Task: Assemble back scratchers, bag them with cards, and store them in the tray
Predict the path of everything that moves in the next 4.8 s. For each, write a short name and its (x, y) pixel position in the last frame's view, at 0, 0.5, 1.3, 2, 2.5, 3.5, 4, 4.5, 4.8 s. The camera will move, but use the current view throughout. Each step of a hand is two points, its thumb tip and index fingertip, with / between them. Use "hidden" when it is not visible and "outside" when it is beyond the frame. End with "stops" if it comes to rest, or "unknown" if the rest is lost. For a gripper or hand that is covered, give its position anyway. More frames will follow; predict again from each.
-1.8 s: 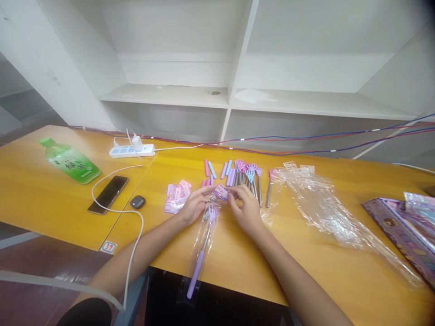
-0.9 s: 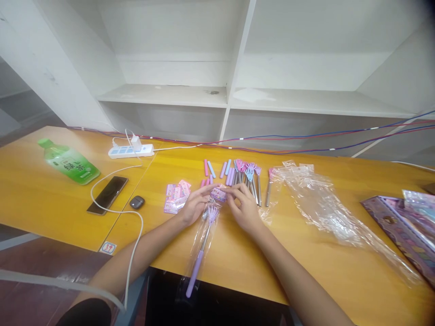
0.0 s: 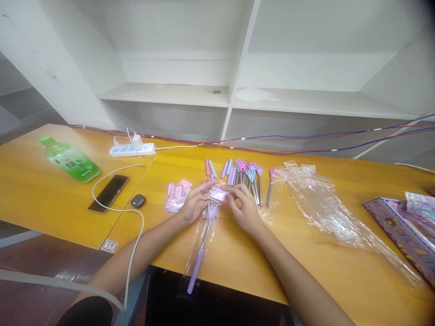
left hand: (210, 197)/(218, 182) (210, 196)/(218, 181) (220, 200)/(218, 182) (218, 196)/(217, 193) (218, 197)/(211, 199) (217, 197)/(205, 197) (216, 196)/(205, 196) (212, 196)/(204, 196) (213, 196)/(205, 196)
right hand: (229, 196)/(222, 190) (228, 195)/(223, 191) (229, 192)/(225, 192) (226, 197)/(220, 196) (219, 198)/(223, 187) (219, 198)/(220, 191) (220, 197)/(220, 191) stops

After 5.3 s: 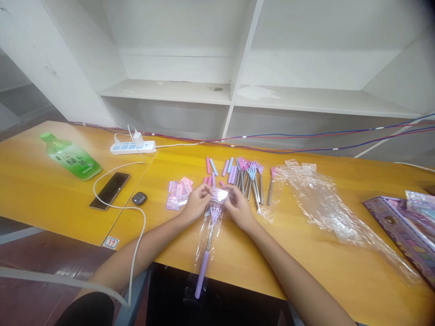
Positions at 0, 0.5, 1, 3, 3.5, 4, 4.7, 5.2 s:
bagged purple back scratcher with card: (208, 244) (203, 237) (204, 231) hidden hidden hidden hidden hidden
left hand: (214, 196)/(211, 195) (210, 188)/(210, 188) (200, 181)/(205, 177) (223, 210)/(222, 220) (221, 210)/(223, 219) (215, 202)/(216, 209) (214, 192)/(214, 192) (211, 190)/(215, 186)
right hand: (223, 199)/(221, 189) (221, 195)/(225, 206) (203, 218)/(209, 223) unknown

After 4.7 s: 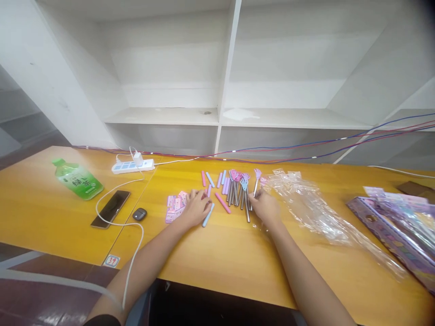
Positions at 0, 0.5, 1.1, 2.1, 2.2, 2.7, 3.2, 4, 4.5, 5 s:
telescopic metal rod with purple claw: (256, 186) (257, 183) (266, 190) (260, 194) (260, 194) (260, 195) (256, 197) (244, 199) (233, 203) (228, 207)
purple handle grip: (209, 191) (215, 199) (212, 193) (216, 196) (216, 196) (217, 197) (218, 202) (215, 204) (206, 206) (208, 208)
left hand: (211, 204)/(212, 204) (208, 202)/(211, 198) (203, 193)/(206, 192) (206, 195)/(208, 194) (208, 197)/(209, 195) (209, 199)/(209, 198) (213, 203)/(213, 202) (210, 201)/(212, 205) (202, 197)/(205, 203) (203, 200)/(206, 208)
right hand: (251, 194)/(254, 199) (253, 190)/(255, 196) (253, 186)/(255, 194) (249, 190)/(255, 199) (249, 190)/(255, 199) (248, 191)/(256, 201) (245, 193)/(252, 203) (253, 189)/(250, 191) (247, 193)/(243, 197) (241, 196)/(236, 201)

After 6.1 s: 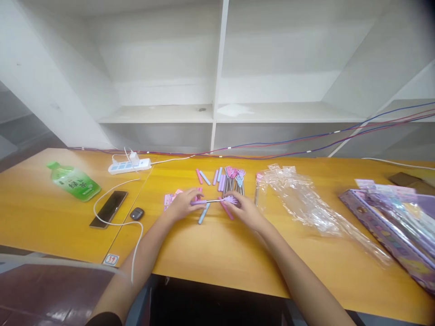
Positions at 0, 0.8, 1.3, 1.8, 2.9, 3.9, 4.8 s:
telescopic metal rod with purple claw: (219, 201) (214, 182) (230, 197) (233, 203) (215, 202) (217, 202) (242, 220)
purple handle grip: (198, 203) hidden hidden hidden hidden hidden (155, 215)
left hand: (204, 204)/(203, 200) (193, 183)/(193, 186) (142, 193)/(144, 197) (145, 195)/(144, 199) (192, 210)/(189, 200) (185, 204)/(184, 205) (149, 213)/(149, 216)
right hand: (225, 201)/(223, 199) (225, 184)/(225, 187) (311, 200)/(318, 208) (309, 204)/(320, 211) unknown

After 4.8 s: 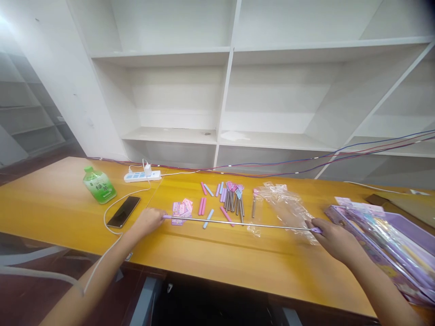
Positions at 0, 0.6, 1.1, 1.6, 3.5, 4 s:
telescopic metal rod with purple claw: (243, 225) (247, 226) (248, 217) (226, 229) (256, 202) (242, 196)
purple handle grip: (167, 217) (168, 221) (167, 207) (213, 230) (175, 190) (177, 187)
left hand: (162, 215)/(161, 218) (169, 221)/(163, 223) (167, 208)/(163, 210) (205, 224)/(201, 224) (177, 192)/(176, 189) (177, 188)/(178, 186)
right hand: (308, 224)/(315, 231) (323, 231)/(317, 228) (321, 223)/(317, 222) (253, 225)/(248, 223) unknown

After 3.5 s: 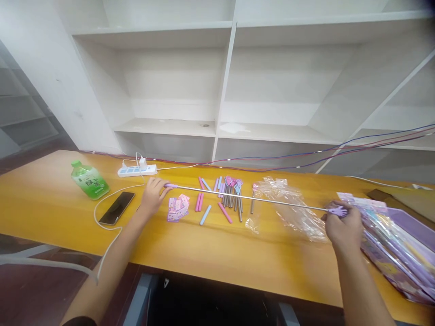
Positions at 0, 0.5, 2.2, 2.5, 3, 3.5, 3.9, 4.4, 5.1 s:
telescopic metal rod with purple claw: (256, 198) (240, 192) (203, 180) (202, 179) (221, 178) (220, 189) (228, 196) (210, 198) (214, 201)
purple handle grip: (170, 186) (172, 182) (194, 192) (194, 190) (215, 189) hidden hidden hidden hidden
clear plastic sleeve bag: hidden hidden (262, 192) (260, 182) (247, 173) (238, 174) (212, 188) (165, 174) (175, 174)
left hand: (172, 187)/(171, 185) (173, 183)/(173, 181) (193, 197)/(200, 195) (197, 200)/(200, 195) (225, 209)/(222, 196) (214, 201)/(219, 207) (209, 196)/(214, 203) (194, 185)/(197, 182) (199, 187)/(206, 192)

